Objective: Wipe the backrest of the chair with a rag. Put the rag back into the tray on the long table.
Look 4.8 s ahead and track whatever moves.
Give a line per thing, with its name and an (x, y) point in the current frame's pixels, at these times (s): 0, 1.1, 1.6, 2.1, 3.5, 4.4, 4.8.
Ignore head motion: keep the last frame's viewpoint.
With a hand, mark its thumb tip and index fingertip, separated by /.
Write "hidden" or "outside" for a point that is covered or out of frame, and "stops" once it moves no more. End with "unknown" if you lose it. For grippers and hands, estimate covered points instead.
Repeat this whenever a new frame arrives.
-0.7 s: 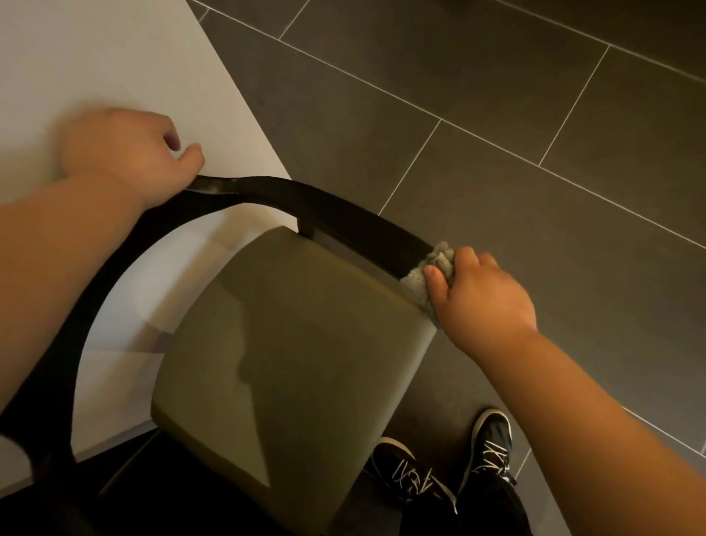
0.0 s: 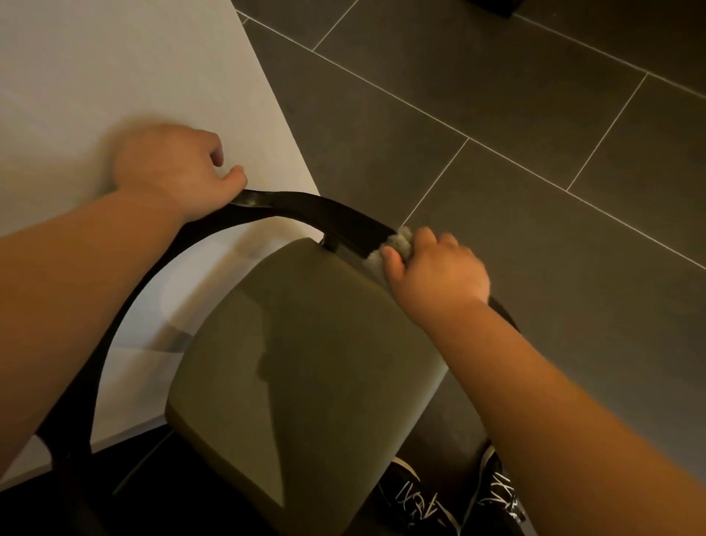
small grey rag: (392, 252) (334, 225) (403, 268) (447, 276) (528, 380) (614, 518) outside
left hand: (242, 163)/(217, 162) (242, 162)/(216, 163) (262, 177)/(223, 182) (441, 265)/(418, 263) (449, 323)/(438, 276) outside outside
right hand: (389, 246)/(419, 249) (337, 207)/(361, 217) (410, 259)/(425, 259) (444, 286)/(457, 282) (523, 400)/(553, 384) outside/(585, 464) outside

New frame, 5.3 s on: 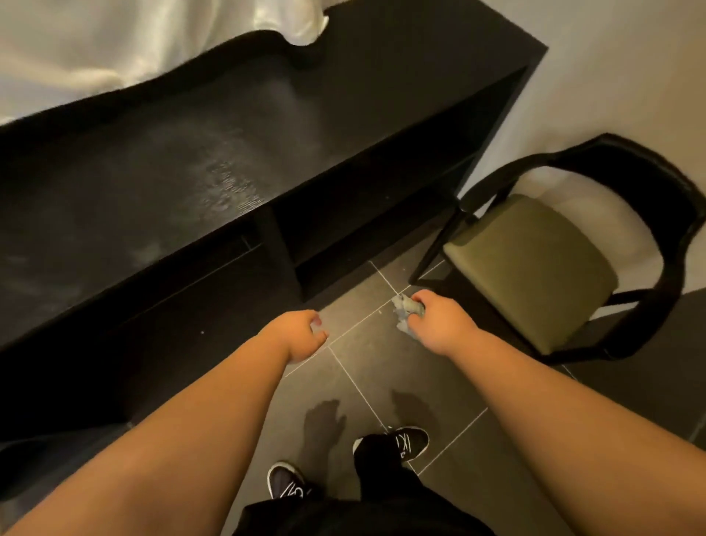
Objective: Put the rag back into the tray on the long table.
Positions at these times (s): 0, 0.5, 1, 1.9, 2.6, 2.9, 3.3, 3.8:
small grey rag: (407, 312) (142, 381) outside outside outside outside outside outside
left hand: (324, 332)/(318, 324) (29, 473)/(29, 464) outside outside outside outside outside outside
right hand: (411, 315)/(412, 305) (139, 384)/(141, 369) outside outside outside outside outside outside

